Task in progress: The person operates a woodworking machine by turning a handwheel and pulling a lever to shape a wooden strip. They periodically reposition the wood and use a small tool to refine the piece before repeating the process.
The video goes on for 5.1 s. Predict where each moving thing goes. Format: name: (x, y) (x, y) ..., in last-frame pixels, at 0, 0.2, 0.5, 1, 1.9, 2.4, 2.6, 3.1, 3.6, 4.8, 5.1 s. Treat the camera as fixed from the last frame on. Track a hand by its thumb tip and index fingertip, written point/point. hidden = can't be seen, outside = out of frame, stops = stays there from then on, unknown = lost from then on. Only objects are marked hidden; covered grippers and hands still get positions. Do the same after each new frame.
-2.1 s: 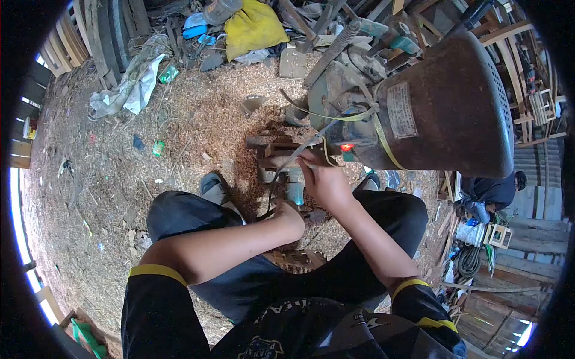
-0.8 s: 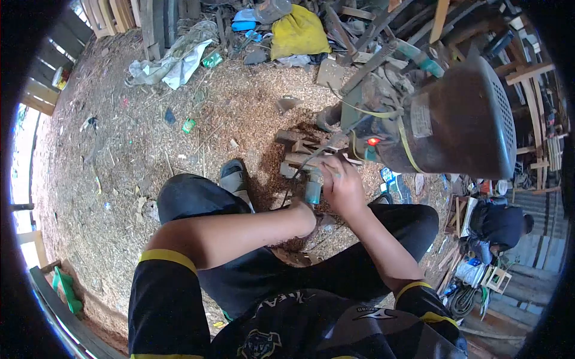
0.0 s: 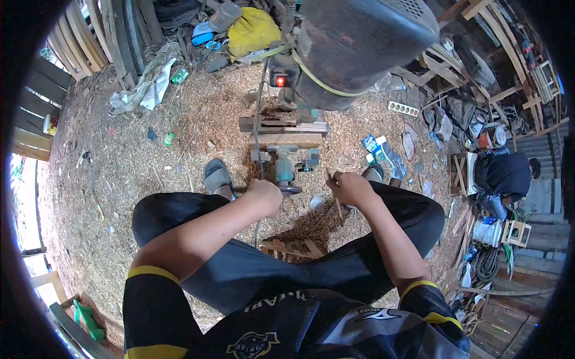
thin wooden stick tool: (336, 197) (321, 198) stops
green lever with black grip: hidden hidden hidden hidden outside (490, 14) (488, 33) (464, 33) (538, 135) (453, 199) (446, 235)
left hand: (270, 214)/(264, 204) (274, 220)/(267, 205) (275, 220)/(266, 211) (263, 195)/(263, 192) (372, 180)/(380, 155) (371, 147)/(388, 98) (365, 124)/(390, 78) (377, 97)/(380, 39) (387, 113)/(376, 47) (327, 147)/(357, 101) (310, 168)/(348, 108)
right hand: (328, 183)/(339, 184) (323, 196)/(333, 191) (319, 204)/(326, 199) (313, 174)/(317, 173) outside unknown

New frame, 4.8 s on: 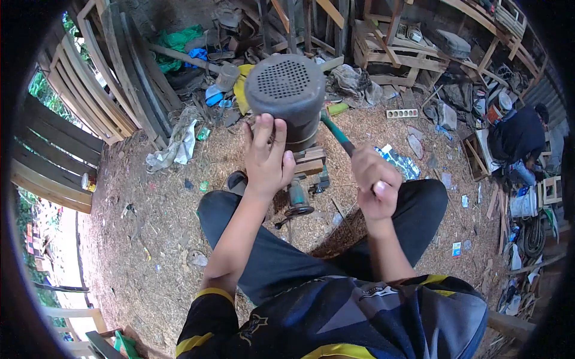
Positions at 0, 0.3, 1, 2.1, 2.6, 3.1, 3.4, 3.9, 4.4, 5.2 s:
green lever with black grip: (349, 147) (332, 172) (315, 138) (335, 143) (325, 59) (322, 71) hidden hidden hidden hidden
left hand: (284, 151)/(280, 118) (266, 161)/(266, 123) (195, 159)/(240, 141) (222, 148)/(242, 160) (263, 156)/(267, 167) (284, 156)/(279, 170) (245, 174)/(259, 183) (190, 171)/(229, 176) (191, 163)/(231, 172) (196, 162)/(231, 174)
right hand: (381, 184)/(368, 185) (366, 171)/(351, 174) (328, 140)/(345, 144) (341, 106)/(333, 127) (326, 40)/(319, 45) (324, 181)/(327, 182) (318, 189)/(319, 191) (314, 190)/(323, 188) (313, 188)/(324, 183) (313, 185)/(323, 182)

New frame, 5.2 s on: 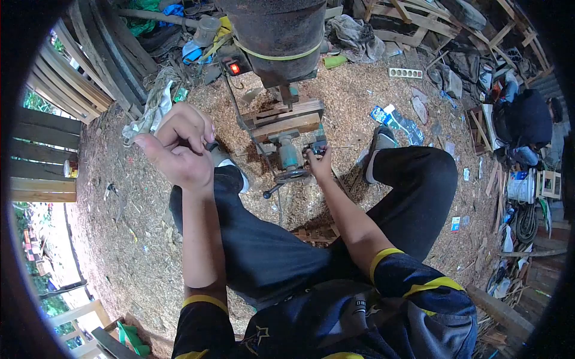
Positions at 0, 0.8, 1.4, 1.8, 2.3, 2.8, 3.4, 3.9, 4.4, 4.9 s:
left hand: (132, 143)/(193, 151) (259, 167)/(255, 166) (274, 190)/(262, 187) (275, 189)/(269, 191) stops
right hand: (308, 149)/(320, 145) (318, 148)/(326, 149) (297, 153)/(296, 159) (292, 158)/(296, 165) (292, 158)/(297, 164) (294, 159)/(295, 163) stops

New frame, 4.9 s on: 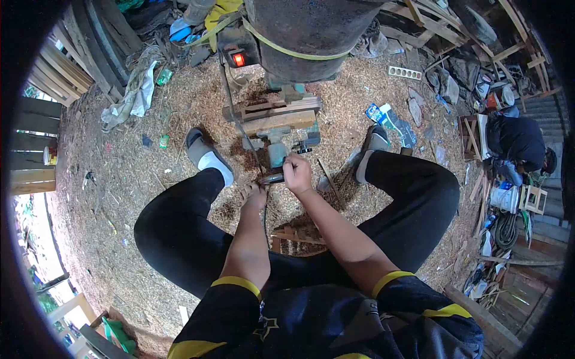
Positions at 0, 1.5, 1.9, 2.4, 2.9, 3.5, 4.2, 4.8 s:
green lever with black grip: hidden hidden hidden hidden hidden outside outside (478, 27)
left hand: (264, 186)/(255, 185) (262, 188)/(256, 190) (263, 187)/(257, 187) (259, 186)/(249, 183) (355, 211)/(379, 192) (335, 155)/(353, 128) (357, 163)/(381, 119) (354, 117)/(363, 26)
right hand: (287, 162)/(285, 163) (284, 161)/(284, 163) (287, 161)/(285, 161) (281, 164)/(284, 165) (363, 75)/(359, 76) unknown

